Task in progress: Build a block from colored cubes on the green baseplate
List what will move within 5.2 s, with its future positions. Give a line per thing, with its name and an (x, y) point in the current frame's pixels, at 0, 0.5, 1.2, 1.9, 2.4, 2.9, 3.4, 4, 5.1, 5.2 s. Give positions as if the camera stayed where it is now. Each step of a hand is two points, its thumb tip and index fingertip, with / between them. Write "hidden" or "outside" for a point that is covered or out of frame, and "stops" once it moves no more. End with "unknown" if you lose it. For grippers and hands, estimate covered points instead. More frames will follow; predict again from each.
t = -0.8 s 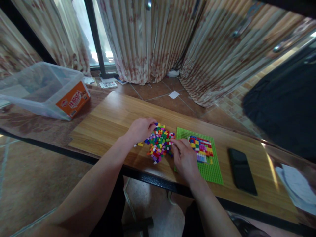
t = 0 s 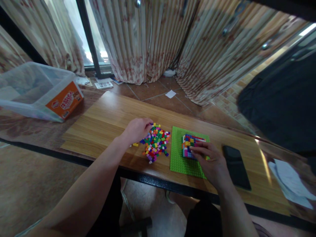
small white brick: hidden hidden hidden hidden hidden hidden (167, 147) (167, 147) (191, 141) (199, 143)
right hand: (193, 151)/(190, 149) (194, 148)/(192, 148) (192, 149)/(192, 148) (166, 153)/(161, 152) (151, 164)/(146, 164) (163, 153)/(160, 149) (168, 149)/(165, 143) (167, 148)/(165, 147) (191, 144)/(190, 141) (200, 142)/(199, 140)

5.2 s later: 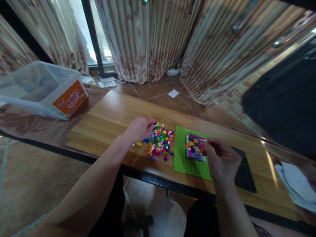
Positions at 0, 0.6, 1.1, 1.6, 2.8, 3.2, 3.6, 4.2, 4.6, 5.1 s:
small white brick: (203, 144) (196, 149) (194, 147) (193, 149) (193, 147) hidden hidden hidden hidden hidden
right hand: (205, 143)/(204, 141) (197, 151)/(195, 150) (195, 150)/(194, 150) (194, 151)/(191, 148) (195, 149)/(192, 150) (196, 149)/(194, 150) (195, 149)/(194, 150) (203, 147)/(200, 145) (183, 151)/(179, 152) (167, 162)/(163, 160)

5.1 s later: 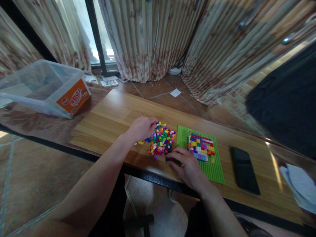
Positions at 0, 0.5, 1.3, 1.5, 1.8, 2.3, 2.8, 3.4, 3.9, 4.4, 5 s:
small blue brick: hidden hidden hidden hidden hidden (153, 134) (155, 135) (169, 135) (187, 141) (200, 147) (214, 153)
left hand: (156, 125)/(158, 125) (156, 125)/(158, 125) (155, 124)/(157, 124) (155, 124)/(157, 124) (148, 120)/(151, 118) (156, 139)/(160, 135) (155, 140)/(157, 136) (168, 138)/(171, 137) (188, 143)/(189, 141) (203, 147)/(198, 155) (202, 148)/(198, 153)
right hand: (169, 161)/(165, 159) (172, 154)/(170, 154) (173, 147)/(172, 147) (177, 145)/(174, 140) (176, 145)/(172, 143) (174, 145)/(171, 142) (173, 146)/(169, 143) (176, 145)/(172, 138) (187, 146)/(186, 137) (203, 151)/(198, 145) (218, 155)/(215, 154)

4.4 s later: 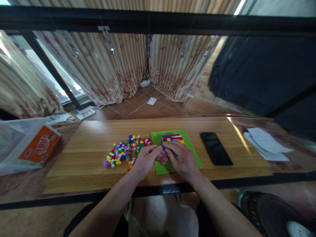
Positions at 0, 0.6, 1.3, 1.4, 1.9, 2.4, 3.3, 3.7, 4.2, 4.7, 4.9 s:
small blue brick: (163, 148) (181, 147) (179, 147) (180, 147) hidden hidden hidden hidden hidden hidden hidden
small blue brick: hidden hidden hidden hidden hidden hidden hidden (145, 142) (157, 149) (162, 150) (181, 141)
left hand: (165, 148)/(166, 155) (167, 148)/(167, 153) (176, 163)/(177, 147) (175, 163)/(177, 148) (176, 165)/(177, 149) (141, 140)/(144, 140) (128, 141)/(131, 141) (144, 142)/(147, 138) (157, 146)/(157, 142) (160, 149)/(159, 146) (155, 149)/(155, 146)
right hand: (167, 151)/(162, 147) (185, 148)/(183, 148) (182, 147)/(181, 146) (182, 148)/(181, 146) (182, 148)/(181, 146) (165, 148)/(162, 149) (158, 153)/(154, 155) (157, 151)/(152, 150) (159, 151)/(155, 149) (163, 152)/(162, 150) (181, 143)/(178, 138)

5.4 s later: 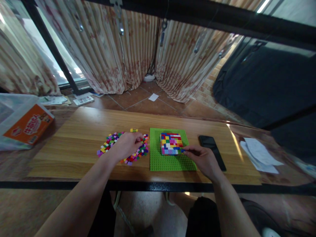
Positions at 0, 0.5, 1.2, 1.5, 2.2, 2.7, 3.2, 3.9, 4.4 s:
small blue brick: hidden hidden hidden hidden hidden (119, 152) (122, 145) (145, 145) (158, 143)
left hand: (142, 143)/(144, 143) (141, 143)/(143, 143) (140, 144)/(143, 143) (133, 142)/(138, 140) (118, 135)/(122, 136) (110, 135)/(115, 136) (110, 135)/(114, 138) (116, 135)/(118, 138) (120, 135)/(122, 138)
right hand: (184, 153)/(183, 150) (183, 152)/(183, 150) (183, 150)/(183, 150) (186, 146)/(187, 145) (125, 158)/(122, 154) (117, 154)/(117, 152) (124, 144)/(122, 144) (145, 146)/(146, 143) (159, 144)/(159, 140)

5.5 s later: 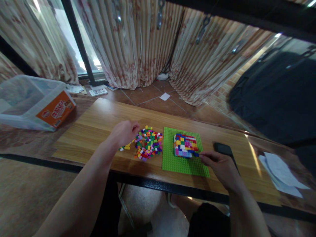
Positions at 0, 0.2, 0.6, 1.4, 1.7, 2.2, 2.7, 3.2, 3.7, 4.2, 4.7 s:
pile of loose colored bricks: (147, 143) (147, 143) (147, 143) (147, 143) (147, 143) (147, 143) (142, 143) stops
left hand: (139, 129)/(138, 133) (140, 129)/(139, 133) (140, 129)/(139, 133) (139, 129)/(139, 134) (137, 129)/(137, 132) (118, 132)/(119, 133) (123, 141)/(126, 139) (126, 133)/(131, 133) (120, 151)/(122, 148) (124, 139)/(129, 134) (124, 131)/(128, 131)
right hand: (199, 156)/(198, 155) (198, 156)/(198, 155) (198, 156)/(198, 157) (191, 149)/(193, 150) (163, 154)/(161, 152) (162, 144)/(160, 137) (157, 143)/(153, 136) (151, 143)/(148, 137) (158, 155)/(158, 145) (153, 150)/(151, 140) (140, 174)/(135, 176)

